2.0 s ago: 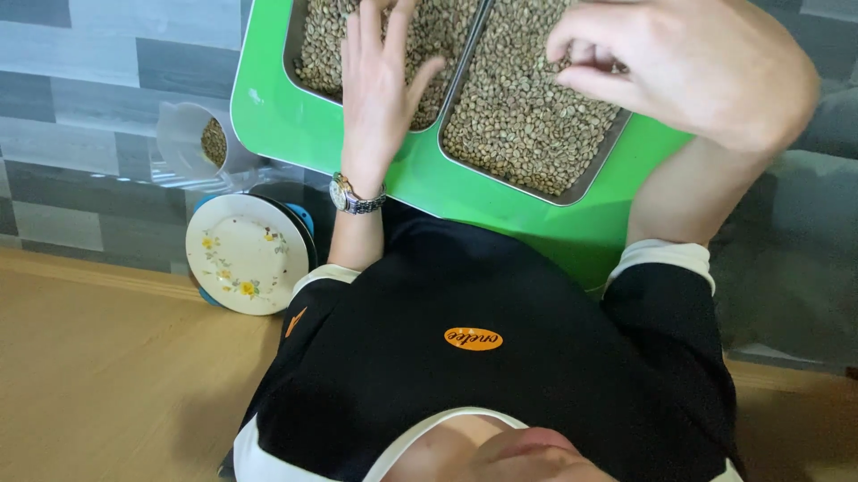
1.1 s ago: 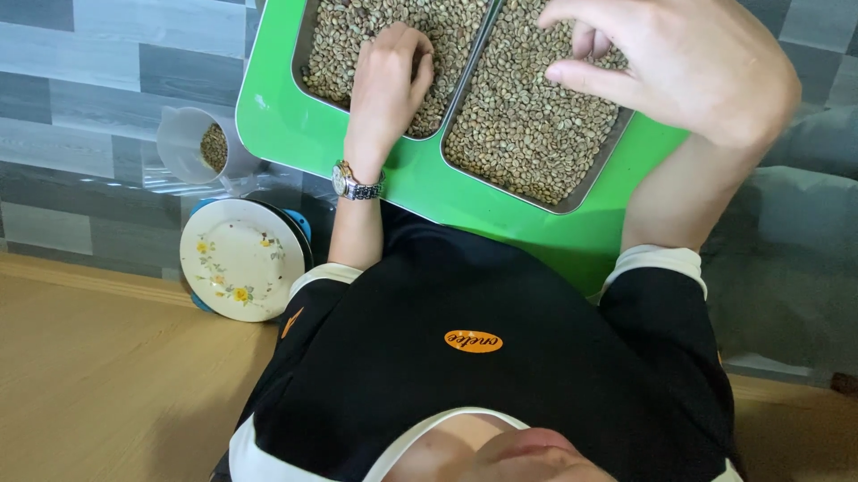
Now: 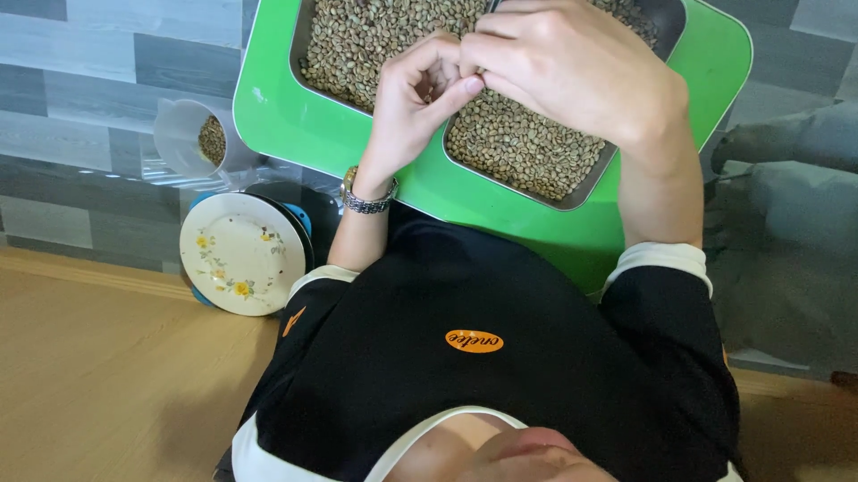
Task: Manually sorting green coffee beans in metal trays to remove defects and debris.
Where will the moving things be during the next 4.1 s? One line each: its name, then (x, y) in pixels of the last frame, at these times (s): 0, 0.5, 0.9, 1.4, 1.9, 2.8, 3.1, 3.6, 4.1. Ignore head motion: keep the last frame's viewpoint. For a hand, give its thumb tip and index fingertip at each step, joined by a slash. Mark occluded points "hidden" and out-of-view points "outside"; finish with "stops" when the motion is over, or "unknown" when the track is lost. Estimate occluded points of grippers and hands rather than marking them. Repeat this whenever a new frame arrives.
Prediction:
small dark coffee bean: hidden hidden hidden hidden (442, 38) (537, 82) (541, 89) stops
left hand: (481, 81)/(472, 80) (433, 91)/(404, 17) (425, 76)/(419, 46) (433, 54)/(430, 41) (447, 47)/(447, 35) (537, 90)/(545, 77) (538, 101)/(545, 80) (535, 107)/(548, 89) (530, 95)/(536, 84)
right hand: (478, 70)/(485, 63) (504, 53)/(516, 41) (515, 52)/(529, 43) (458, 47)/(466, 47) (472, 43)/(471, 33) (554, 68)/(559, 55) (554, 66)/(554, 59) (556, 71)/(556, 61) (554, 95)/(556, 89)

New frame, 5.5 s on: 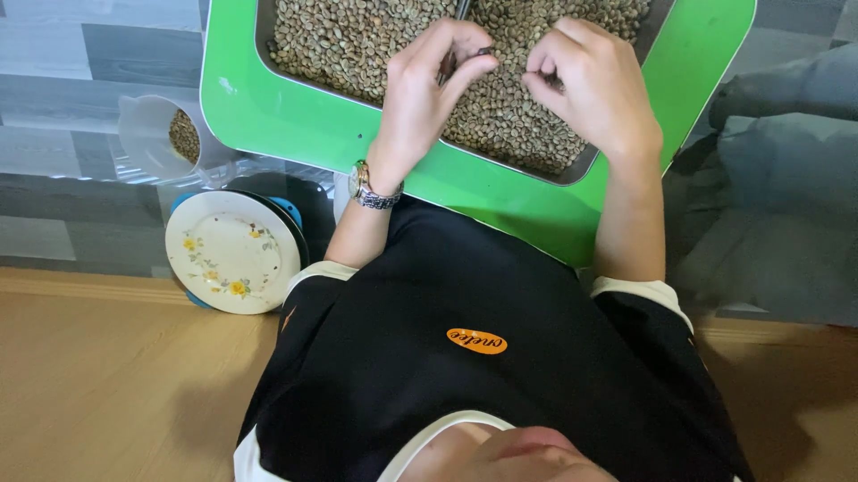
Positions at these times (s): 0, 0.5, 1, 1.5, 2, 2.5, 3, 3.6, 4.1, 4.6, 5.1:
left hand: (496, 62)/(484, 43) (511, 75)/(517, 65) (478, 56)/(479, 45) (409, 28)/(406, 4) (426, 35)/(420, 17) (431, 36)/(422, 19) (472, 88)/(470, 55) (451, 58)/(451, 40) (309, 27)/(313, 5) (370, 38)/outside (364, 26)/outside
right hand: (533, 75)/(541, 67) (517, 68)/(522, 59) (508, 71)/(497, 55) (468, 106)/(463, 99) (469, 108)/(464, 93) (467, 113)/(468, 99) (479, 102)/(471, 68) (480, 108)/(467, 51) (470, 120)/(459, 82) stops

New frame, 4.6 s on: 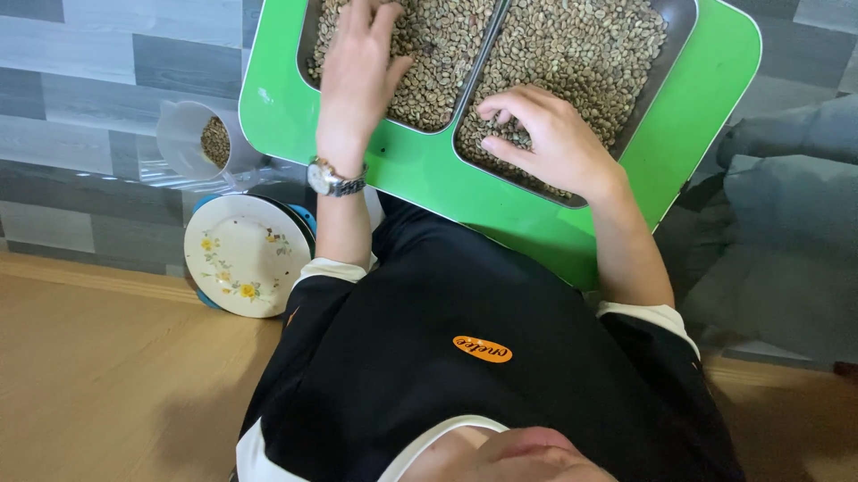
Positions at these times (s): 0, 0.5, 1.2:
left hand: (400, 61)/(396, 9) (395, 50)/(406, 26) (407, 53)/(413, 22)

